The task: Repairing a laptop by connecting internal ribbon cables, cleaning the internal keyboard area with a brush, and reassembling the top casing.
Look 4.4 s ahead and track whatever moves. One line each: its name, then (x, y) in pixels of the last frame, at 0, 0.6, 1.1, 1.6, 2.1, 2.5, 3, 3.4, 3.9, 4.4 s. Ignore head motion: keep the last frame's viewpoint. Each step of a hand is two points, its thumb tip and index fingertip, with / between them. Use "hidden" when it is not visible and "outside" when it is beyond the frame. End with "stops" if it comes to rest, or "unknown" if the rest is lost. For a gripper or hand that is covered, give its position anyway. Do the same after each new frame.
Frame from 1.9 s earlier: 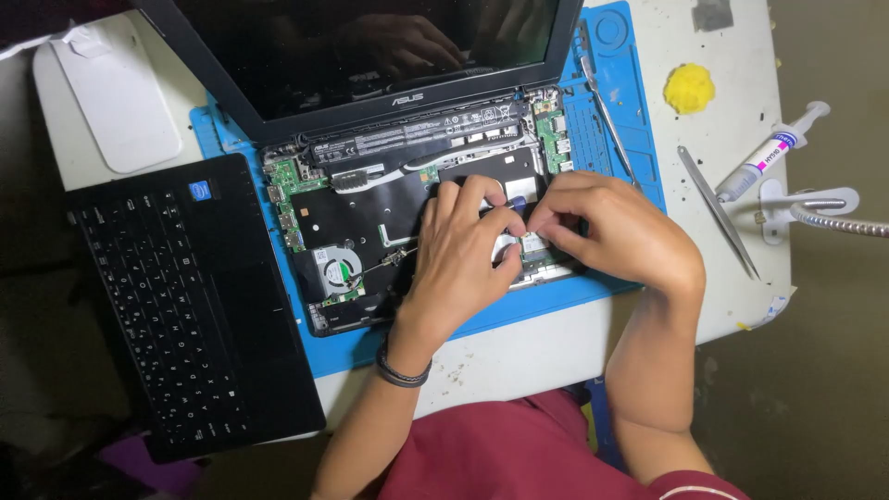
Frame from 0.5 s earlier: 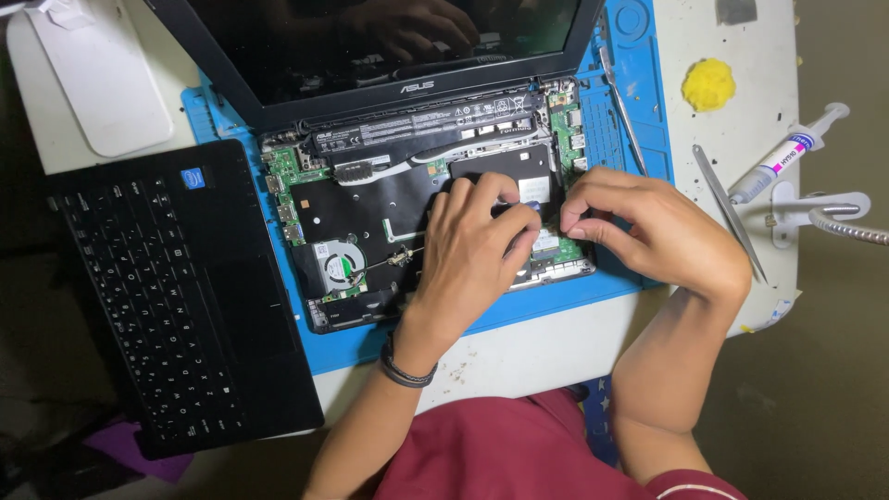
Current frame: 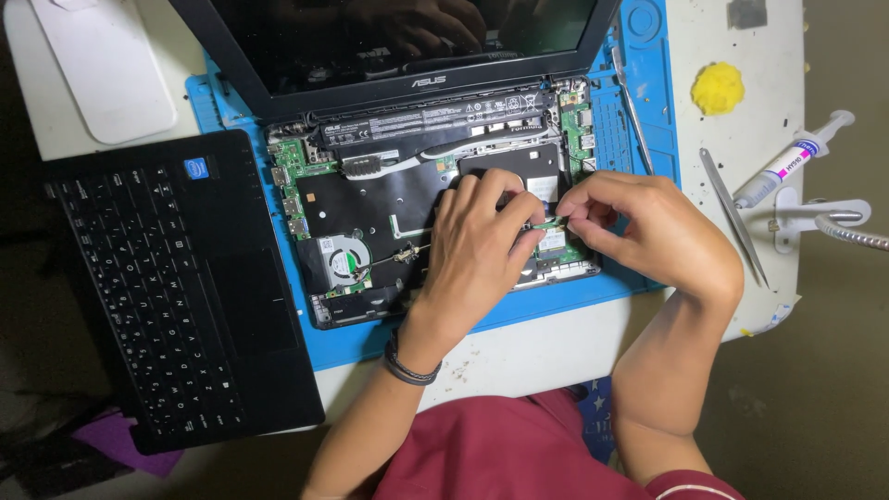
black precision screwdriver with blue cap: (418, 250) (418, 250) (418, 250) (515, 210) (577, 156) (595, 152) (604, 152) (613, 153) (637, 162) (715, 164)
left hand: (539, 232)/(531, 219) (539, 229)/(529, 220) (501, 221)/(530, 215) (514, 225)/(515, 198) (494, 191)/(496, 173) (502, 198)/(501, 183) (501, 196)/(504, 190) (501, 190)/(511, 200) (522, 222)/(522, 228) (483, 178)/(486, 179)
right hand: (572, 224)/(562, 219) (571, 222)/(559, 222) (569, 221)/(557, 219) (569, 192)/(567, 187) (653, 131)/(656, 110) (671, 132)/(677, 114) (676, 136)/(690, 110) (681, 137)/(698, 112) (688, 144)/(707, 110) (821, 165)/(847, 131)

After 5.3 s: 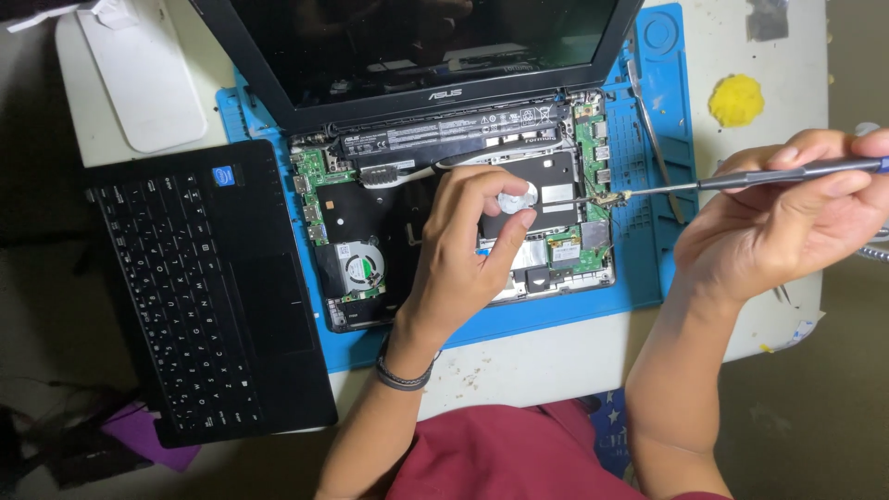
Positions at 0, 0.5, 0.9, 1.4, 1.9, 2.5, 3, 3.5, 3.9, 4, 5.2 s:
black precision screwdriver with blue cap: (729, 182) (743, 183) (754, 225) (710, 230) (702, 233) (695, 230) (692, 227) (683, 226) (688, 221) (696, 226) (687, 230)
left hand: (525, 215)/(522, 195) (541, 220)/(531, 208) (555, 244)/(553, 247) (566, 264)/(552, 247) (565, 263)/(553, 248) (565, 259)/(556, 244) (563, 259)/(555, 244) (562, 256)/(554, 245) (561, 254)/(555, 243) stops
right hand: (854, 171)/(858, 140) (866, 174)/(865, 141) (884, 227)/(830, 215) (812, 227)/(795, 216) (808, 234)/(785, 222) (699, 238)/(774, 207) (658, 234)/(732, 206) (703, 234)/(732, 204) (678, 221)/(735, 198) (666, 232)/(733, 213) (662, 223)/(706, 209)

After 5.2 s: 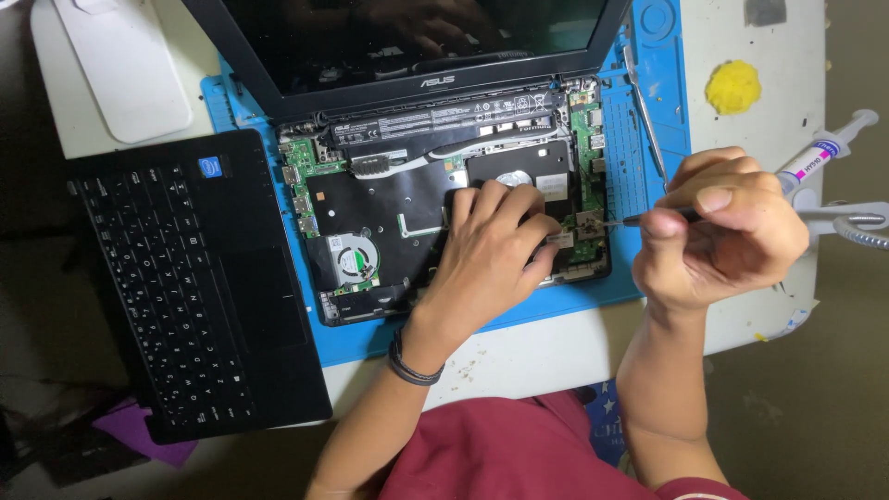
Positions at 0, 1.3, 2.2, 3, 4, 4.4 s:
black precision screwdriver with blue cap: (683, 215) (695, 207) (645, 197) (517, 165) (510, 171) (510, 171)
left hand: (555, 238)/(550, 235) (548, 238)/(544, 236) (571, 234)/(576, 209) (474, 186)/(478, 181) (534, 221)/(533, 232) (533, 222)/(530, 234)
right hand: (658, 208)/(703, 194) (669, 179)/(740, 188) (692, 198)/(763, 171) (598, 241)/(587, 231) (571, 225)/(568, 225) (571, 226)/(569, 225)

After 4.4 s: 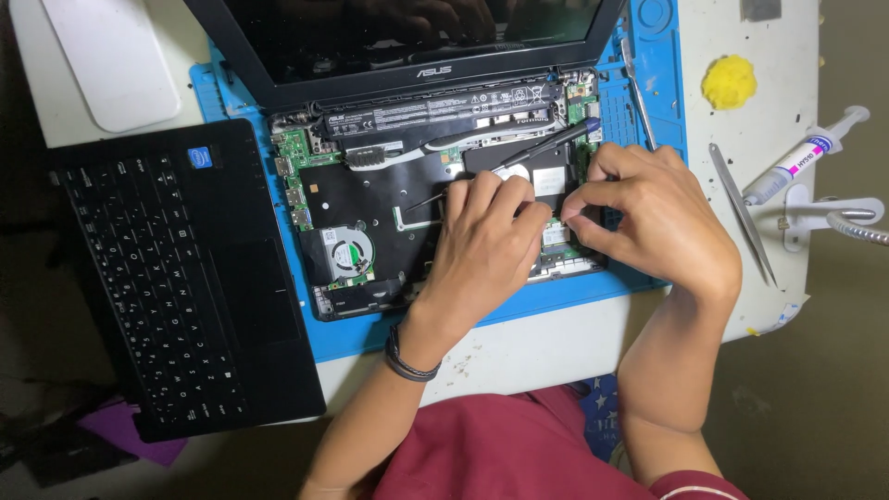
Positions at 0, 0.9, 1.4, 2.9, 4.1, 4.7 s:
thin black antenna wire with gold connector: (557, 217) (558, 219) (558, 219) (587, 206) (572, 218) (574, 218)
left hand: (531, 214)/(529, 225) (525, 219)/(527, 227) (526, 219)/(526, 228) (579, 234)/(574, 224) (560, 221)/(563, 219) (551, 219)/(553, 219)
right hand: (569, 219)/(567, 218) (571, 218)/(573, 218) (574, 216)/(576, 214) (598, 182)/(596, 189) (586, 214)/(585, 219) (592, 218)/(588, 215)

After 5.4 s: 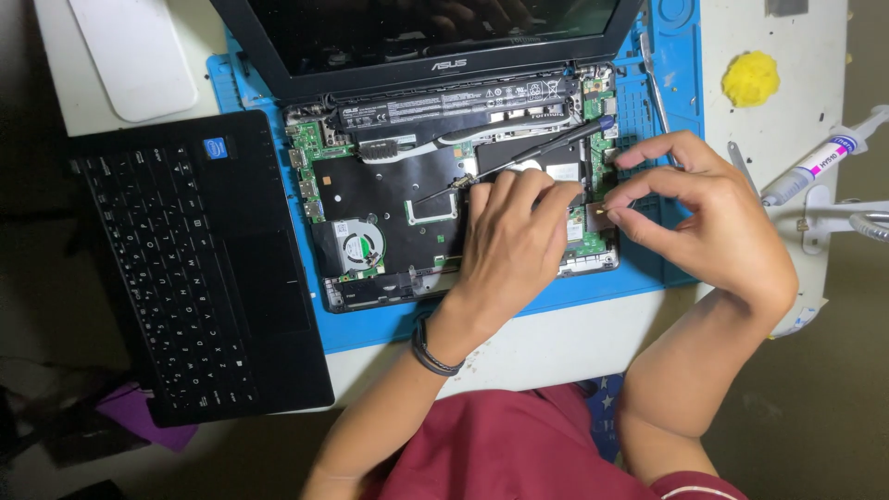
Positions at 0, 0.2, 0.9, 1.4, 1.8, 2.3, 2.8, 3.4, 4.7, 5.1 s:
thin black antenna wire with gold connector: (596, 210) (603, 200) (597, 199) (593, 198) (590, 198) (589, 198) (600, 203) (604, 227) (580, 215) (579, 217)
left hand: (556, 208)/(575, 194) (555, 199)/(597, 158) (563, 190)/(587, 180) (563, 189)/(584, 184) (562, 191)/(581, 190) (560, 192)/(581, 189) stops
right hand: (619, 212)/(611, 208) (622, 199)/(616, 203) (613, 204)/(603, 199) (619, 206)/(607, 203) (610, 201)/(613, 205) (607, 209)/(604, 202) (617, 214)/(617, 214) (619, 224)/(604, 215) (590, 216)/(597, 218) (591, 214)/(599, 219)

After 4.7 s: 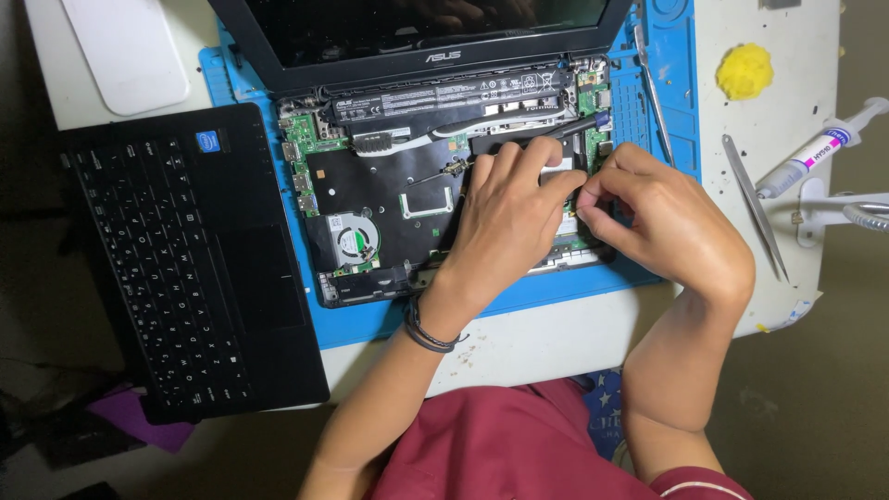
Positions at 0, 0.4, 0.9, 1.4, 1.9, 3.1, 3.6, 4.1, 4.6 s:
black precision screwdriver with blue cap: (501, 149) (501, 149) (501, 149) (501, 149) (501, 149) (501, 149) (501, 149) (501, 149) (491, 121)
left hand: (550, 190)/(576, 183) (551, 188)/(575, 181) (549, 188)/(573, 181) (564, 202)/(576, 180) (564, 202)/(579, 176) (564, 206)/(572, 182) (562, 205)/(569, 183) (558, 200)/(572, 179) (433, 153)/(439, 123)
right hand: (585, 208)/(593, 211) (586, 206)/(594, 211) (588, 206)/(597, 211) (589, 206)/(597, 211) (585, 205)/(595, 208) (587, 204)/(598, 214) (588, 203)/(599, 217) (591, 208)/(597, 217) (525, 121)/(510, 100)

